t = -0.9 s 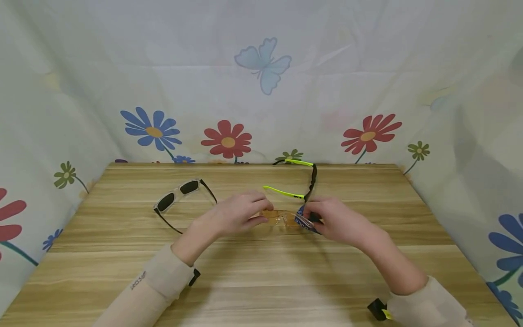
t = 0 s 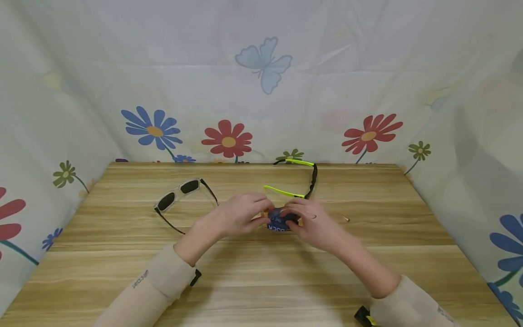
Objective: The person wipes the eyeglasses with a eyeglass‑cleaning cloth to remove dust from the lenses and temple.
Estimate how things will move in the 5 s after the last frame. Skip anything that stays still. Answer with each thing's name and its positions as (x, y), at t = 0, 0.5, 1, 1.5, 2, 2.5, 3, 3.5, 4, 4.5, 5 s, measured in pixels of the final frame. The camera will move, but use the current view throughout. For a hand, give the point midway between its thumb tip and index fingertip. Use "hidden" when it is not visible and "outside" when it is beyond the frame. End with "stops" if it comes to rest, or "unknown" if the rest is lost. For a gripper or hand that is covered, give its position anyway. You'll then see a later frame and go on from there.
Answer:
left hand: (275, 215) (276, 213) (273, 209) (274, 208) (272, 207) (270, 208) (270, 209) (269, 211) (271, 211) (266, 207) (262, 205)
right hand: (287, 218) (276, 217) (274, 217) (273, 216) (274, 217) (273, 218) (273, 219) (273, 220) (272, 219) (282, 207) (289, 218)

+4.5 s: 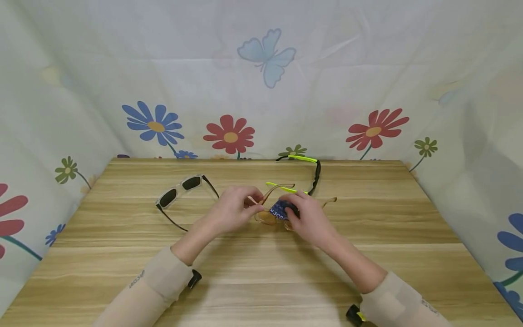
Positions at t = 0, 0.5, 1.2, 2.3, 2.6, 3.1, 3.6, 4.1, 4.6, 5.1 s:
blue cleaning cloth: (281, 210) (287, 220) (291, 223) (289, 223) (289, 225) (287, 221) (289, 219) (288, 207) (293, 195) (294, 200)
left hand: (268, 204) (265, 203) (265, 205) (265, 211) (261, 218) (264, 214) (267, 215) (267, 211) (268, 216) (269, 228)
right hand: (285, 204) (292, 215) (294, 219) (293, 218) (293, 220) (290, 219) (293, 217) (291, 206) (293, 200) (299, 199)

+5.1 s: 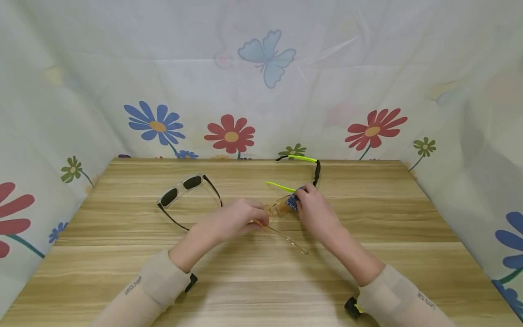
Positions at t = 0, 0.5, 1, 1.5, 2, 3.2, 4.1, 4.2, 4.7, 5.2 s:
amber-tinted thin-framed glasses: (272, 211) (271, 212) (269, 214) (272, 214) (273, 221) (264, 225) (256, 212) (256, 212) (256, 207) (254, 203)
blue cleaning cloth: (294, 199) (297, 203) (297, 209) (298, 211) (296, 210) (285, 212) (295, 206) (296, 206) (298, 198) (300, 197)
left hand: (270, 227) (269, 232) (265, 233) (263, 236) (275, 228) (265, 222) (259, 209) (261, 209) (264, 205) (264, 201)
right hand: (298, 198) (304, 200) (303, 205) (304, 210) (303, 211) (291, 212) (297, 205) (298, 203) (299, 195) (301, 194)

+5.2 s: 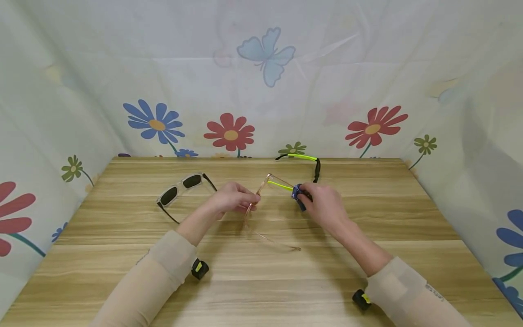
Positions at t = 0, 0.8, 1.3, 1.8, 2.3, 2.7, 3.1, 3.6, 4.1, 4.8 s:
amber-tinted thin-framed glasses: (254, 202) (250, 193) (256, 199) (256, 211) (257, 214) (254, 215) stops
blue cleaning cloth: (300, 195) (309, 189) (300, 184) (286, 193) (278, 199) (276, 201) (282, 204) (295, 208) (303, 211) (265, 237)
left hand: (264, 199) (257, 191) (263, 198) (262, 210) (260, 214) (255, 211) stops
right hand: (301, 192) (310, 189) (300, 184) (288, 194) (283, 200) (282, 201) (288, 205) (297, 206) (306, 208) (270, 236)

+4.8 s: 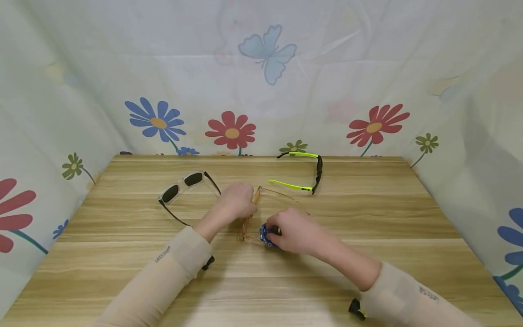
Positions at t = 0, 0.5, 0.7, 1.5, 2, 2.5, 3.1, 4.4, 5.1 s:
blue cleaning cloth: (267, 235) (257, 244) (254, 244) (260, 245) (270, 246) (281, 246) (291, 246) (291, 235) (252, 242)
right hand: (272, 234) (262, 242) (262, 243) (268, 243) (275, 244) (285, 245) (293, 245) (293, 231) (260, 241)

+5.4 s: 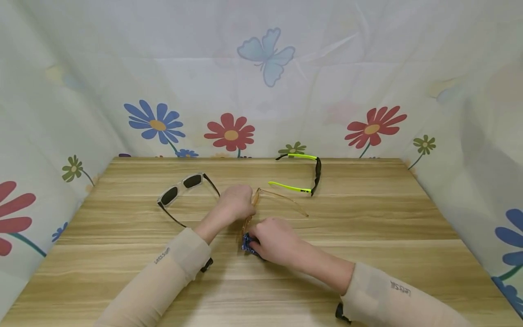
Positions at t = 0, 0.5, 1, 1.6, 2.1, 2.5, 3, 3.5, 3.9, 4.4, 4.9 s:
amber-tinted thin-framed glasses: (251, 213) (251, 214) (251, 214) (251, 214) (250, 215) (250, 215) (249, 214) (245, 212) (238, 207) (229, 201) (222, 196)
blue cleaning cloth: (249, 243) (256, 245) (272, 246) (288, 247) (300, 246) (312, 243) (319, 240) (321, 239) stops
left hand: (253, 208) (253, 208) (253, 209) (253, 209) (254, 209) (254, 209) (252, 210) (246, 209) (239, 203) (231, 197) (224, 191)
right hand: (259, 243) (265, 244) (276, 246) (290, 246) (301, 246) (313, 245) (318, 239) (319, 237) stops

